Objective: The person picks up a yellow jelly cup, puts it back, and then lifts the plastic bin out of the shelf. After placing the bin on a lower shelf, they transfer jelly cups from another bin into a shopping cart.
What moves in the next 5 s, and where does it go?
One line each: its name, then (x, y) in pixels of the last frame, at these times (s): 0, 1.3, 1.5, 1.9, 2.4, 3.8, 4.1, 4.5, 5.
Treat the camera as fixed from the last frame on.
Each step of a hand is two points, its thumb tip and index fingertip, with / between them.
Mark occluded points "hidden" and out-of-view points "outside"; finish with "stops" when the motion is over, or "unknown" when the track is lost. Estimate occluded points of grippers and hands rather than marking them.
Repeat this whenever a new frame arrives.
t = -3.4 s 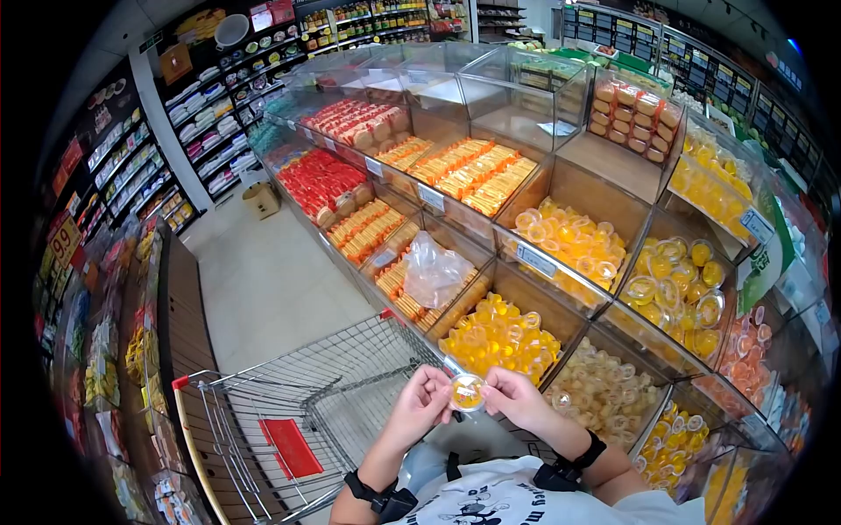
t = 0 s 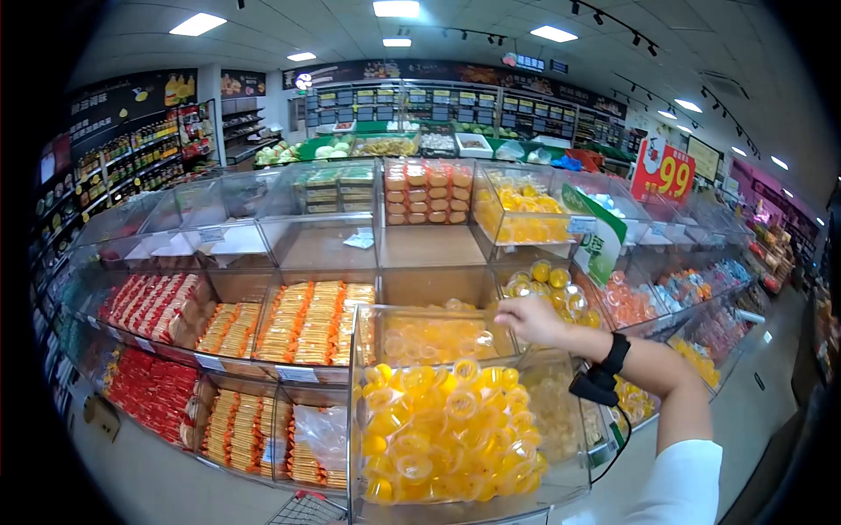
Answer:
clear bin full of yellow jelly cups with price tag: (457, 423) (444, 233) (434, 219) (432, 206) (434, 205) (410, 212) stops
left hand: outside (388, 272)/(395, 279) (386, 244)/(394, 254) (385, 259)/(385, 254) (367, 390)/(371, 384) unknown
right hand: (496, 309)/(501, 307) (454, 166)/(456, 162) (451, 246)/(435, 227) (452, 222)/(427, 214) (447, 226)/(428, 210) unknown

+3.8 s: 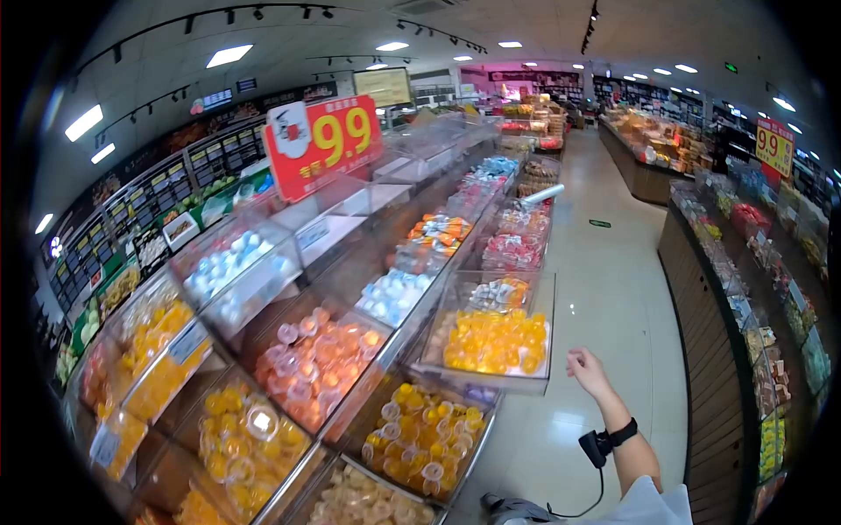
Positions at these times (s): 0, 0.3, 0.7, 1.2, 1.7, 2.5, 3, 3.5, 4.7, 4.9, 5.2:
clear bin of yellow jelly cups with white liner: (493, 337) (499, 328) (497, 332) (508, 334) (553, 344) outside hidden outside outside outside outside

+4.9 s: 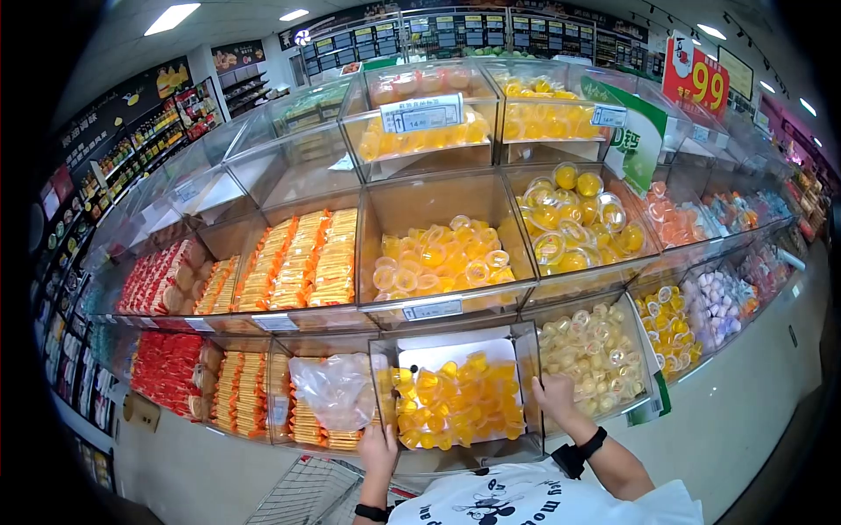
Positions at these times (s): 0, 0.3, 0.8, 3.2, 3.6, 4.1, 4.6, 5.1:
metal shopping cart with red trim: (309, 495) (309, 495) (309, 495) (309, 495) outside outside outside hidden
left hand: (389, 428)/(384, 432) (391, 425)/(385, 426) (397, 429)/(388, 417) outside outside outside outside outside
right hand: (535, 383)/(544, 390) (530, 379)/(539, 386) (519, 377)/(529, 379) (630, 440)/(628, 430) (704, 439)/(703, 432) (712, 462)/(710, 457) (725, 492)/(725, 488) outside/(714, 521)

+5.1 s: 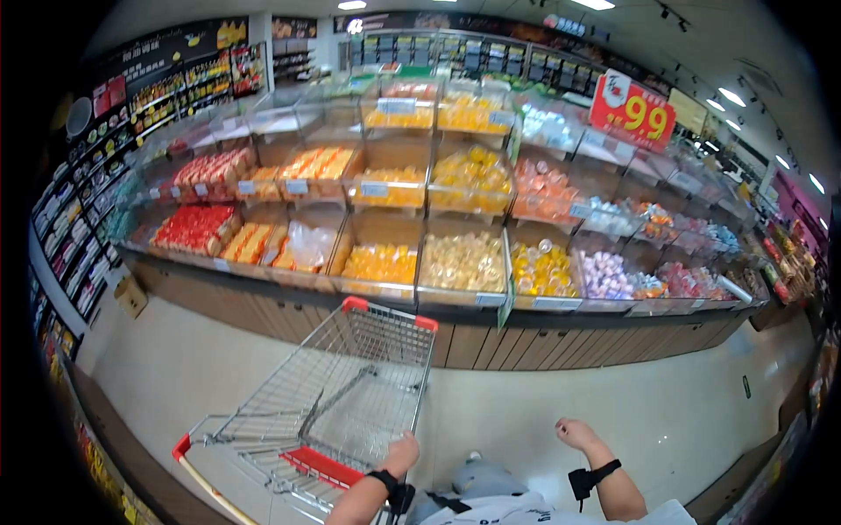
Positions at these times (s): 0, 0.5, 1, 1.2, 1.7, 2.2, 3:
metal shopping cart with red trim: (328, 407) (339, 399) (341, 398) (345, 397) (356, 392) (375, 378) (408, 333)
left hand: (412, 444)/(405, 436) (415, 440)/(408, 435) (418, 425)/(411, 421) (418, 424)/(412, 422) (423, 428)/(411, 423) (432, 435)/(422, 434) (452, 360)/(450, 357)
right hand: (560, 431)/(560, 428) (579, 460)/(580, 456) (601, 482)/(600, 483) (607, 494)/(606, 495) (590, 485)/(587, 488) (592, 437)/(589, 440) (590, 410)/(588, 412)

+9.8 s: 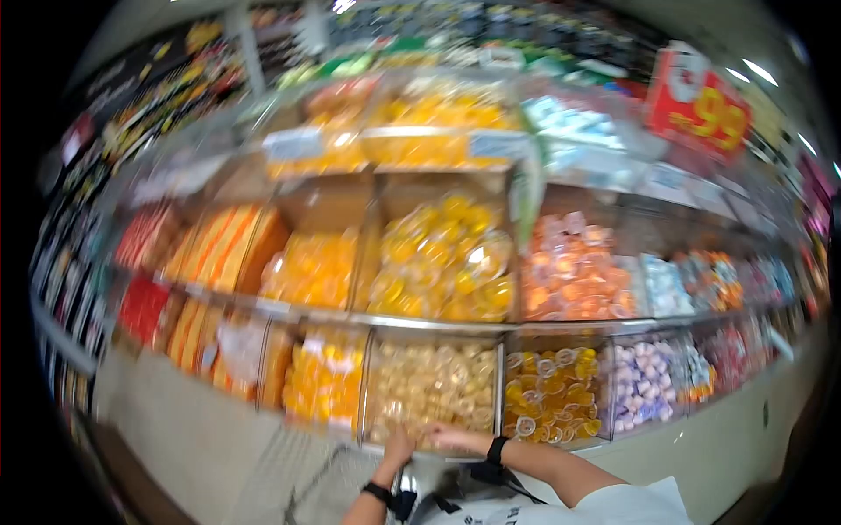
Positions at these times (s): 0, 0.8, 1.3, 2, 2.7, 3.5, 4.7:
handful of pale jelly cups: (417, 432) (417, 439) (364, 507) hidden hidden (339, 483) (339, 483)
handful of pale jelly cups: hidden hidden hidden hidden (461, 423) (444, 428) outside
left hand: (417, 437)/(406, 424) (411, 419)/(399, 425) (338, 507)/(335, 504) (346, 501)/(342, 494) (455, 423)/(453, 421) (430, 422)/(432, 416) outside
right hand: (426, 439)/(423, 433) (401, 448)/(400, 428) outside/(337, 504) (396, 473)/(395, 458) (462, 414)/(463, 386) (446, 430)/(451, 403) outside/(331, 524)

